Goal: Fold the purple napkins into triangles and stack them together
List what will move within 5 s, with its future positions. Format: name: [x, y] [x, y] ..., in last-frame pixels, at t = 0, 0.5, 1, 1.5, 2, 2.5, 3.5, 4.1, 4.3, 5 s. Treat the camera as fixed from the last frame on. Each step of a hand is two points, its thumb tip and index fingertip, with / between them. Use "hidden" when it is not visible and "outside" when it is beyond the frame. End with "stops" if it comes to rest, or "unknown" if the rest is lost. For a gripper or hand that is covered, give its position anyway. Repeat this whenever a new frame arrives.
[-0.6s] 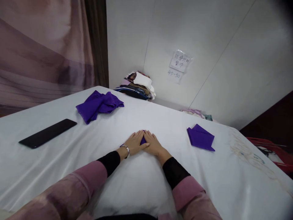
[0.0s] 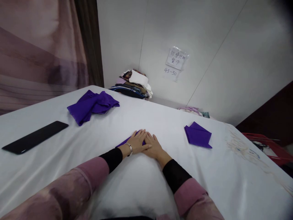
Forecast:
purple napkin folded into a triangle: [140, 140] [144, 141] [147, 143] [147, 142] [144, 141] [146, 142] [155, 144] [156, 143] [160, 145] [189, 148]
left hand: [151, 146]/[148, 132] [150, 144]/[147, 133] [147, 139]/[148, 134] [145, 139]/[146, 128] [145, 139]/[141, 124] [144, 138]/[145, 123] [155, 160]/[157, 146] [149, 136]/[141, 131] [157, 139]/[159, 141] [182, 145]/[173, 137]
right hand: [140, 149]/[142, 133] [144, 152]/[147, 136] [152, 156]/[156, 141] [165, 149]/[164, 145] [158, 146]/[157, 140] [145, 138]/[145, 126] [159, 142]/[160, 136] [163, 141]/[163, 134] [167, 141]/[167, 133] [197, 149]/[200, 141]

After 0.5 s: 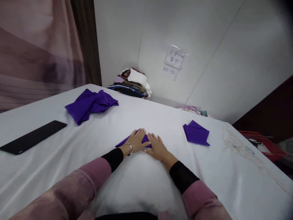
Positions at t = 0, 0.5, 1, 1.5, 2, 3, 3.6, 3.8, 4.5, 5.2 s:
purple napkin folded into a triangle: [144, 140] [147, 142] [147, 141] [144, 140] [146, 141] [154, 142] [156, 142] [159, 143] [187, 146] [223, 135]
left hand: [150, 143]/[147, 132] [146, 137]/[147, 133] [145, 138]/[145, 127] [145, 138]/[140, 123] [144, 137]/[144, 122] [155, 158]/[156, 145] [148, 135]/[141, 130] [156, 137]/[158, 140] [181, 143]/[172, 136] [171, 153]/[169, 145]
right hand: [144, 150]/[147, 135] [152, 154]/[156, 140] [165, 147]/[163, 143] [158, 144]/[156, 139] [145, 137]/[144, 125] [158, 140]/[159, 135] [162, 139]/[163, 133] [167, 139]/[167, 131] [195, 147]/[198, 139] [228, 138]/[234, 138]

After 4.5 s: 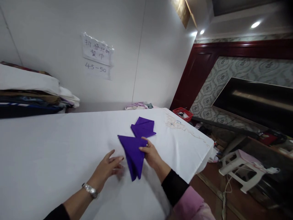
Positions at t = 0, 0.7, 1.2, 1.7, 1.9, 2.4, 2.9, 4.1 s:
purple napkin folded into a triangle: [134, 153] [163, 122] [160, 127] [159, 127] stops
left hand: [124, 156]/[116, 151] [119, 172]/[117, 161] [119, 173]/[118, 162] [119, 173]/[118, 162] [118, 173]/[117, 162] [120, 171]/[119, 162] [119, 171]/[119, 162] [119, 172]/[121, 165]
right hand: [140, 149]/[143, 138] [166, 123]/[169, 120] [162, 127]/[164, 124] unknown

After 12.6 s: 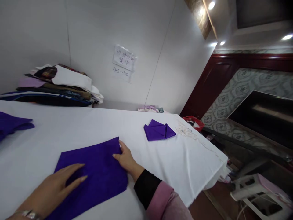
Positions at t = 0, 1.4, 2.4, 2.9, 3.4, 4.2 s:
purple cloth napkin: [92, 175] [93, 178] [78, 192] [64, 211] [86, 200] [57, 193]
left hand: [83, 179]/[86, 169] [77, 178]/[83, 173] [67, 168]/[62, 179] [60, 170]/[69, 178] unknown
right hand: [111, 155]/[117, 140] [119, 148]/[123, 145] [107, 167]/[109, 148] [108, 161]/[105, 159] [119, 155]/[120, 150] [134, 156]/[134, 150]

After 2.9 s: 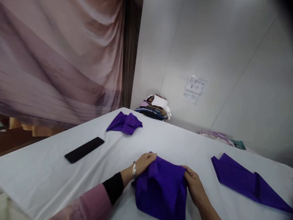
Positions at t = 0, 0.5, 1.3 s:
purple cloth napkin: [161, 186] [168, 190] [160, 170]
right hand: [181, 170]/[177, 167] [192, 171]/[190, 167] [208, 185]/[205, 177]

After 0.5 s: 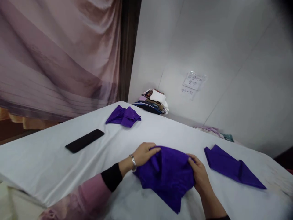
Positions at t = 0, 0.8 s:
purple cloth napkin: [166, 174] [159, 157]
right hand: [187, 158]/[186, 155] [200, 168]/[198, 163]

